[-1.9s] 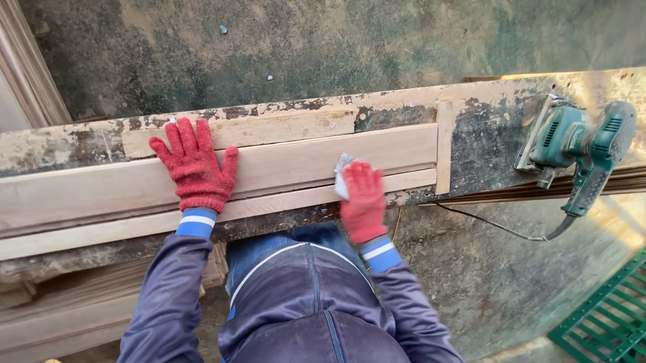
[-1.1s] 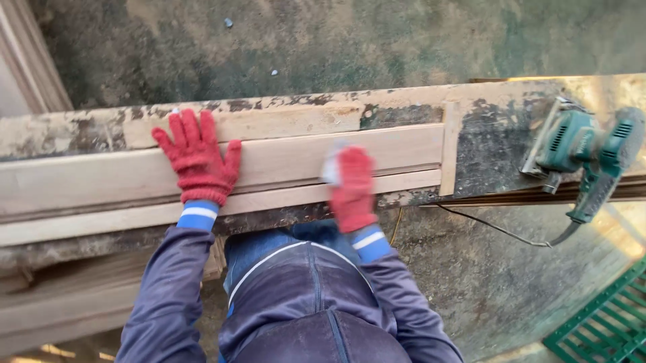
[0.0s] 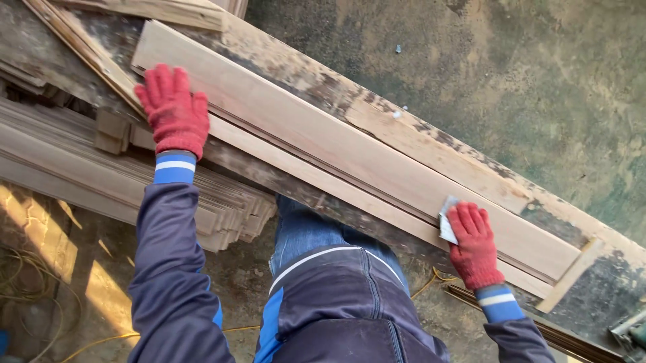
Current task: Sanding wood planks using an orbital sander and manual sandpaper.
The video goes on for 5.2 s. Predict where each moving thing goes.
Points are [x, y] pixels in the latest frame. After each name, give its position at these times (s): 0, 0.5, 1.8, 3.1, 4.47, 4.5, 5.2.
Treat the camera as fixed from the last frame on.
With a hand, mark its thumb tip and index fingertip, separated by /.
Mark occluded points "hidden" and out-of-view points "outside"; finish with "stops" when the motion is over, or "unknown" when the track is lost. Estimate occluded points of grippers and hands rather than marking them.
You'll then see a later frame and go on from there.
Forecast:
small blue-grey sandpaper piece: [449, 220] [247, 127] [154, 71] [233, 87] [210, 83] [233, 92] [303, 137]
left hand: [201, 93]/[177, 69] [194, 106]/[171, 68] [173, 99]/[144, 70] [182, 98]/[149, 65] [169, 89]/[158, 83] [168, 89]/[157, 85] [173, 89]/[157, 82]
right hand: [451, 236]/[450, 207] [261, 143]/[242, 112] [155, 97]/[151, 59] [238, 110]/[231, 78] [224, 106]/[209, 68] [241, 116]/[230, 74] [320, 163]/[301, 125]

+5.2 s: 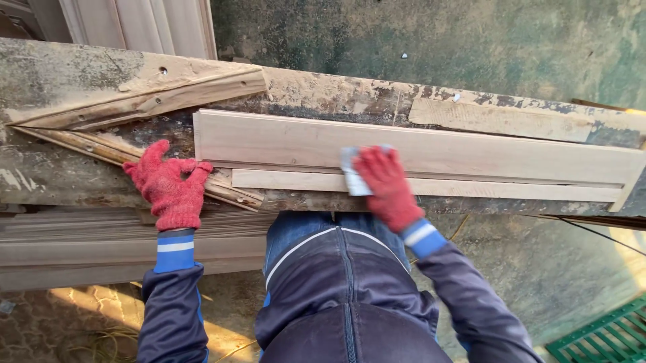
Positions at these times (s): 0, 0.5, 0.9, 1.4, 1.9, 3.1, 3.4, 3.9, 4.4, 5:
small blue-grey sandpaper piece: [355, 170] [197, 137] [396, 170] [231, 151] [373, 146] [531, 185] [416, 174] [407, 175] [432, 170] [387, 167]
left hand: [210, 162]/[194, 162] [196, 162]/[186, 160] [198, 160]/[182, 159] [200, 157]/[186, 153] [200, 161]/[185, 163] [362, 192]/[346, 147] [362, 193]/[340, 145] [361, 195]/[340, 148] [363, 192]/[345, 145] [354, 193]/[348, 146]
right hand: [378, 189]/[353, 161] [217, 153]/[191, 125] [394, 189]/[396, 160] [246, 158]/[225, 138] [370, 154]/[380, 130] [517, 188]/[533, 178] [425, 187]/[417, 165] [414, 188]/[407, 165] [427, 179]/[442, 158] [391, 188]/[393, 157]

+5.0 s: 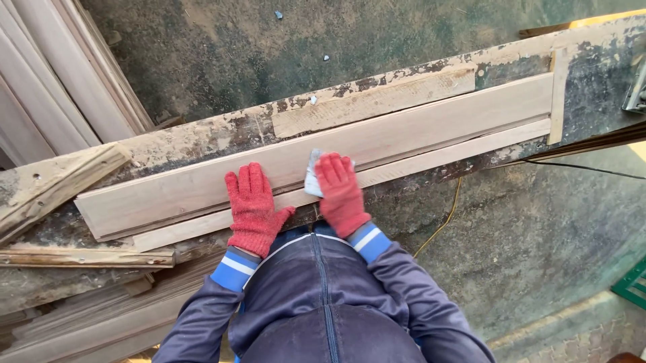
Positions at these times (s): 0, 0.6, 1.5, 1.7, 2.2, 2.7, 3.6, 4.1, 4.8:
small blue-grey sandpaper piece: [315, 173] [366, 167] [331, 167] [431, 123] [515, 98] [391, 145] [270, 192] [179, 215] [156, 201]
left hand: [291, 212]/[262, 173] [291, 217]/[263, 176] [287, 211]/[261, 172] [286, 213]/[259, 174] [292, 193]/[248, 173] [267, 189]/[218, 177] [104, 228]/[74, 220] [125, 220]/[118, 224] [110, 223]/[115, 219]
right hand: [328, 191]/[315, 162] [386, 180]/[369, 155] [344, 175]/[334, 153] [421, 136]/[433, 118] [498, 109]/[503, 89] [408, 149]/[385, 138] [270, 228]/[264, 182] [185, 230]/[173, 206] [153, 232]/[131, 195]

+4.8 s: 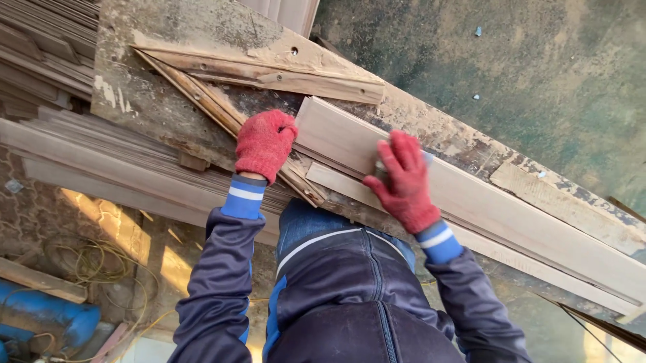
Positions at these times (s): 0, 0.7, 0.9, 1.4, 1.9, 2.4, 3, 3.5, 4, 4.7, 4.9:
small blue-grey sandpaper piece: [392, 163] [405, 183] [406, 182] [399, 181] [357, 171] [362, 175] [439, 204] [403, 187] [485, 208] [390, 137] [355, 120]
left hand: [292, 129]/[294, 126] [291, 130]/[291, 128] [290, 127]/[291, 127] [290, 126]/[292, 124] [291, 127]/[296, 125] [290, 126]/[299, 124] [284, 122]/[288, 116] [285, 114]/[284, 114] [307, 146]/[292, 120] stops
right hand: [358, 181]/[375, 141] [404, 210]/[416, 176] [404, 217]/[416, 179] [402, 194]/[406, 189] [360, 178]/[361, 170] [364, 183]/[368, 177] [443, 205]/[444, 202] [411, 190]/[411, 186] [482, 212]/[486, 212] [392, 142]/[391, 140] [360, 126]/[357, 121]

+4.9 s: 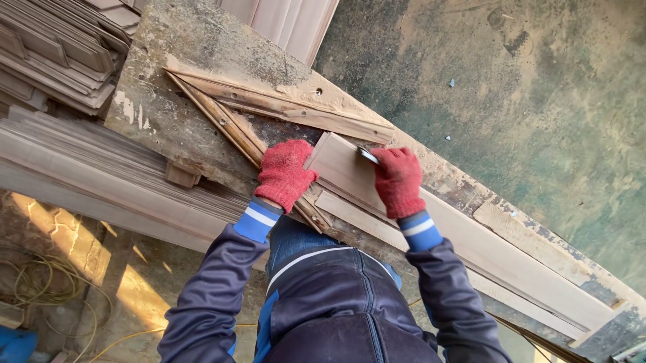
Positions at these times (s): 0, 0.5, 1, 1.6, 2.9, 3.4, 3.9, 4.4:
small blue-grey sandpaper piece: [367, 155] [383, 161] [457, 228] [505, 269] [538, 283] [474, 254] [518, 242] [508, 234]
left hand: [318, 174]/[310, 153] [313, 168]/[304, 150] [388, 175]/[383, 144] [446, 183]/[431, 154] [435, 182]/[426, 157] [437, 182]/[426, 155] [442, 189]/[428, 162] [439, 187]/[431, 163]
right hand: [371, 161]/[369, 156] [394, 163]/[388, 164] [460, 233]/[461, 227] [511, 274]/[508, 263] [537, 284]/[537, 276] [481, 252]/[481, 254] [520, 241]/[520, 239] [506, 234]/[506, 233]

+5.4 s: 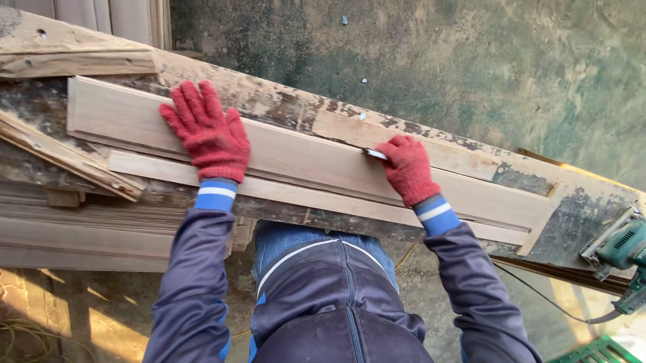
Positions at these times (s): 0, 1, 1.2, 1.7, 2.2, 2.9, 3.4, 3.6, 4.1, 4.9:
small blue-grey sandpaper piece: [376, 153] [485, 177] [533, 182] [529, 185] [503, 180] [539, 192] [473, 212] [432, 205] [485, 214] [562, 219]
left hand: [237, 112]/[205, 82] [363, 150]/[339, 129] [364, 151]/[342, 128] [367, 147]/[347, 126] [367, 147]/[348, 124] [371, 147]/[350, 125] [374, 143]/[358, 121] [370, 147]/[353, 123] [363, 146]/[351, 121] [371, 141]/[369, 116]
right hand: [378, 155]/[375, 152] [493, 179]/[487, 177] [533, 183]/[531, 183] [527, 184]/[527, 185] [510, 180]/[503, 178] [546, 195]/[543, 193] [480, 215]/[476, 210] [440, 203]/[442, 208] [494, 211]/[499, 216] [560, 223]/[563, 231]

